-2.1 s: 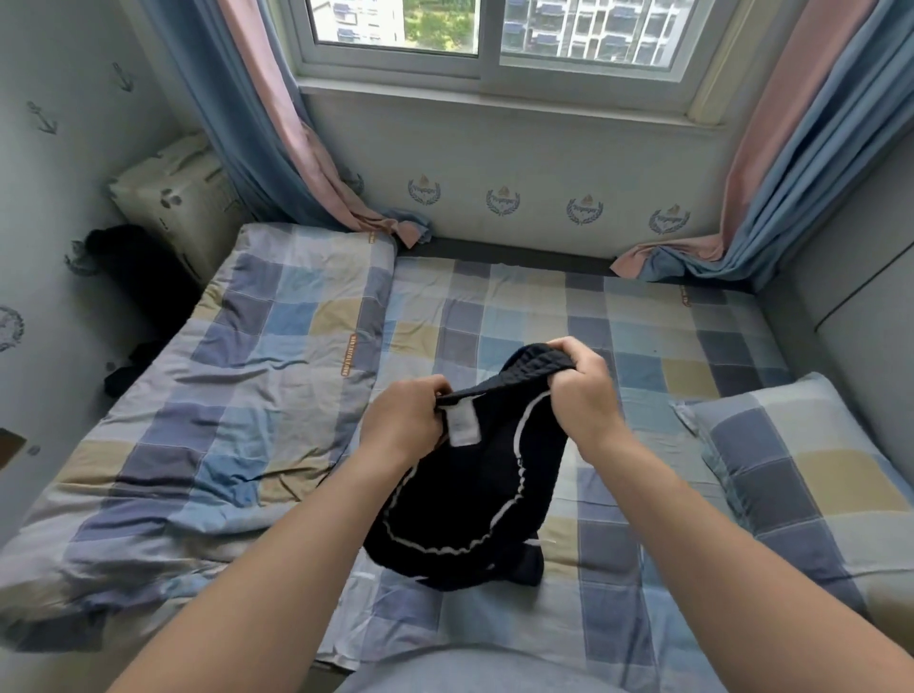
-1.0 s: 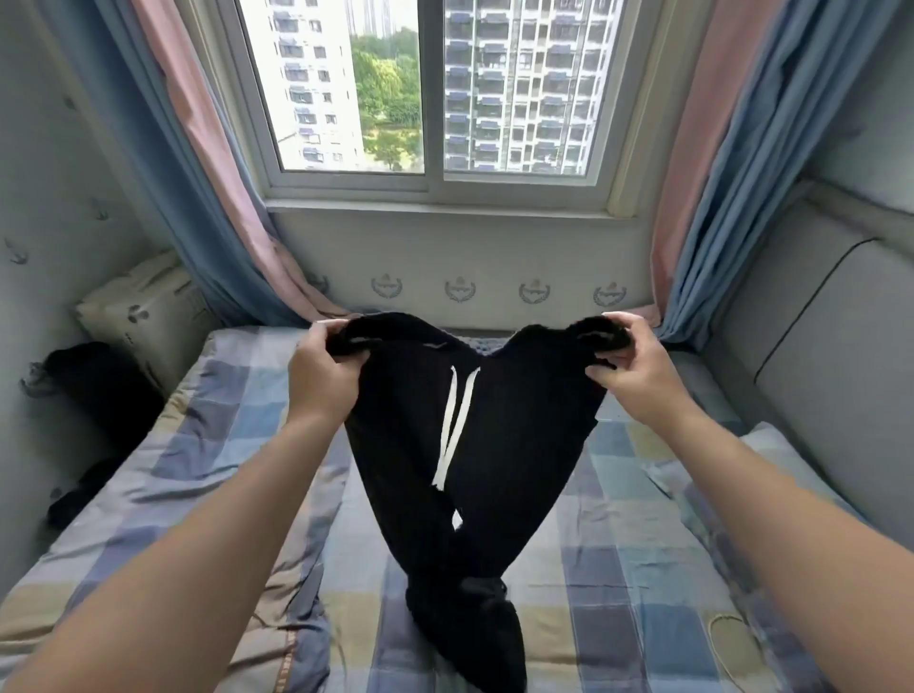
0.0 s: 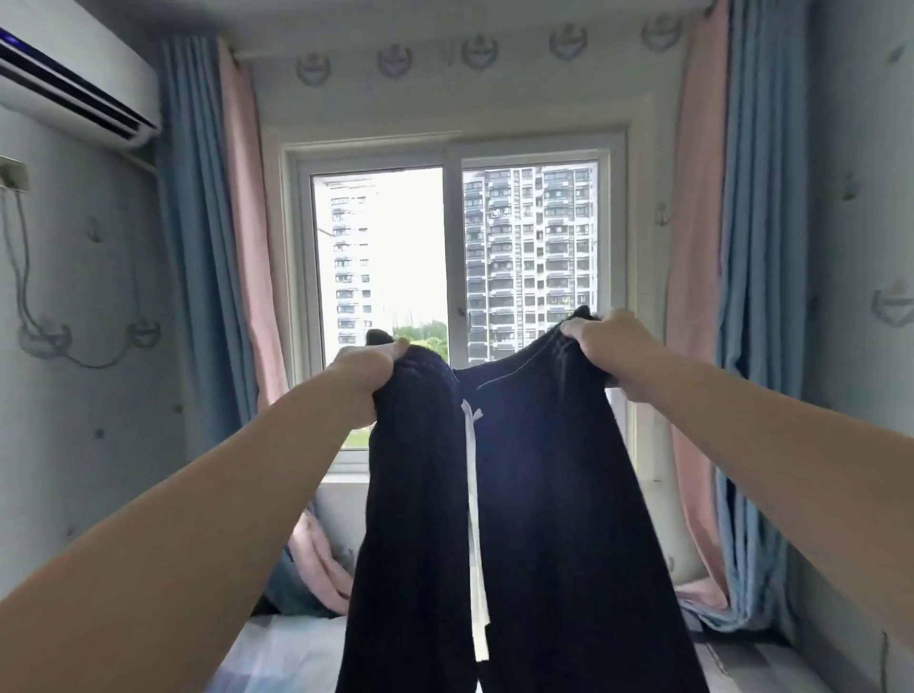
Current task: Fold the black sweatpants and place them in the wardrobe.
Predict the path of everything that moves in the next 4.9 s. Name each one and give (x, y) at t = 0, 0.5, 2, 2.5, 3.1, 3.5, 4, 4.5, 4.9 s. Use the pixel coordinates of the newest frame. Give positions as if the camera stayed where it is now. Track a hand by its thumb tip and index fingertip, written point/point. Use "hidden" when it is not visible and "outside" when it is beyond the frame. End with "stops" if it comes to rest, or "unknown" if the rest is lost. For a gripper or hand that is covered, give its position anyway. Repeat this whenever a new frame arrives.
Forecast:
black sweatpants: (507, 522) (480, 507) outside outside outside outside outside outside outside
left hand: (409, 342)/(396, 366) (498, 393)/(492, 344) outside unknown
right hand: (564, 328)/(566, 341) (439, 306)/(458, 311) unknown

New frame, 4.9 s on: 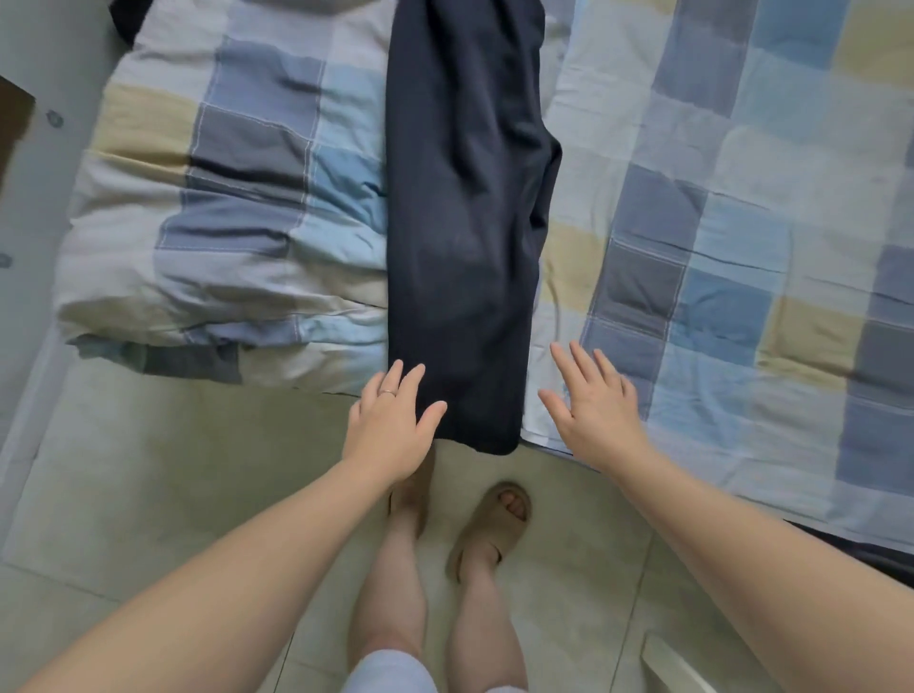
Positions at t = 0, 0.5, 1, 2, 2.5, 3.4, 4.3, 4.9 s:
black sweatpants: (464, 243) (465, 303) (468, 318) (402, 374) (374, 512) outside (417, 261) (442, 270)
left hand: (438, 400)/(418, 364) (419, 389)/(387, 382) (429, 453)/(426, 444) outside/(279, 624) outside outside (340, 144)/(355, 155) (402, 137)/(420, 158)
right hand: (544, 388)/(557, 344) (504, 397)/(525, 371) (473, 437)/(480, 429) outside/(428, 684) outside outside (547, 187)/(545, 185) (556, 157)/(532, 184)

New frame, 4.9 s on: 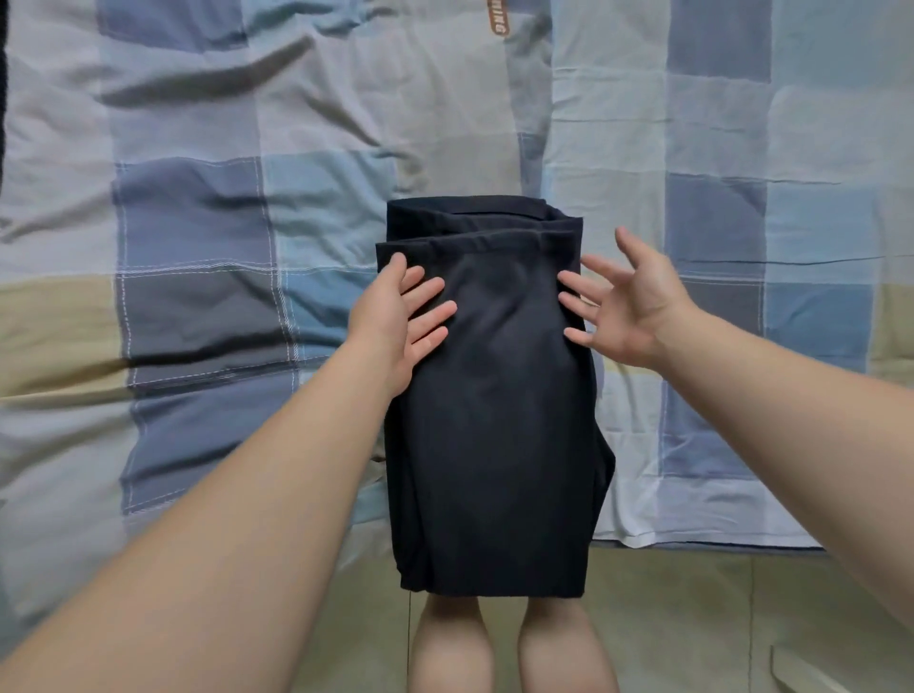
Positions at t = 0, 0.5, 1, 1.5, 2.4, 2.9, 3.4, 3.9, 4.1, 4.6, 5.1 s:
black sweatpants: (493, 400) (498, 399) (489, 394) (499, 410) (531, 535) (547, 459) (519, 352) (499, 342) (502, 341) (532, 383) (569, 558)
left hand: (401, 259)/(427, 270) (433, 458)/(425, 454) (455, 510)/(405, 495) (490, 566)/(453, 550) outside (427, 513)/(426, 496) (500, 337)/(436, 270) (487, 365)/(399, 297) (472, 350)/(385, 306) (504, 395)/(511, 408) (530, 553)/(512, 556)
right hand: (608, 229)/(572, 257) (622, 438)/(603, 441) (561, 472)/(604, 440) (559, 542)/(559, 531) outside (680, 490)/(672, 500) (570, 297)/(584, 283) (546, 369)/(596, 309) (559, 361)/(574, 343) (605, 369)/(582, 379) (646, 532)/(610, 546)

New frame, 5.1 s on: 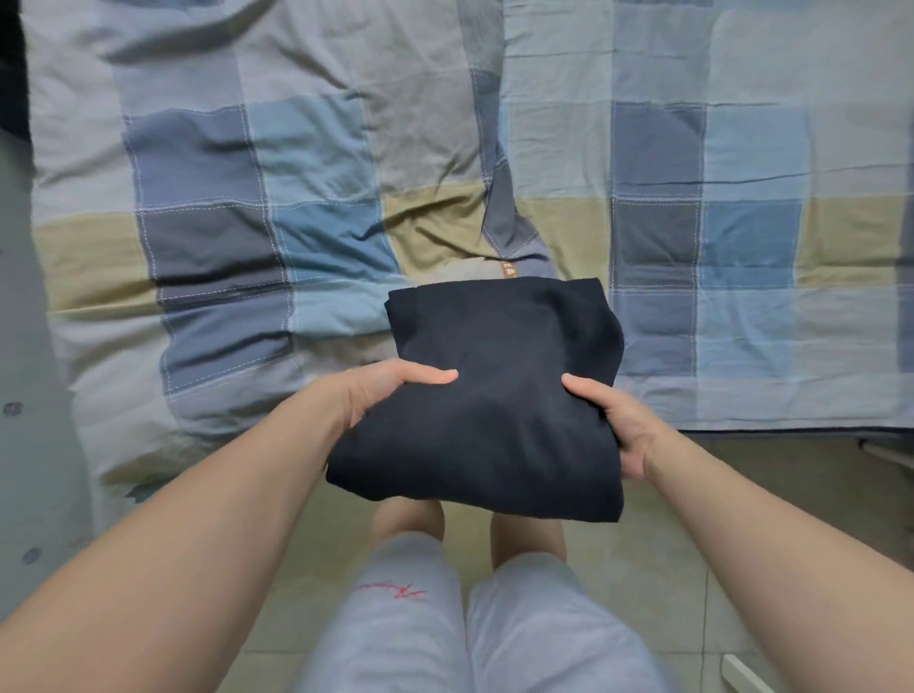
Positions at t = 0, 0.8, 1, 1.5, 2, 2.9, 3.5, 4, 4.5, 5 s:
black sweatpants: (493, 397) (876, 629) outside outside outside outside outside outside outside outside
left hand: (460, 390)/(458, 408) outside unknown
right hand: (557, 384)/(535, 400) outside unknown

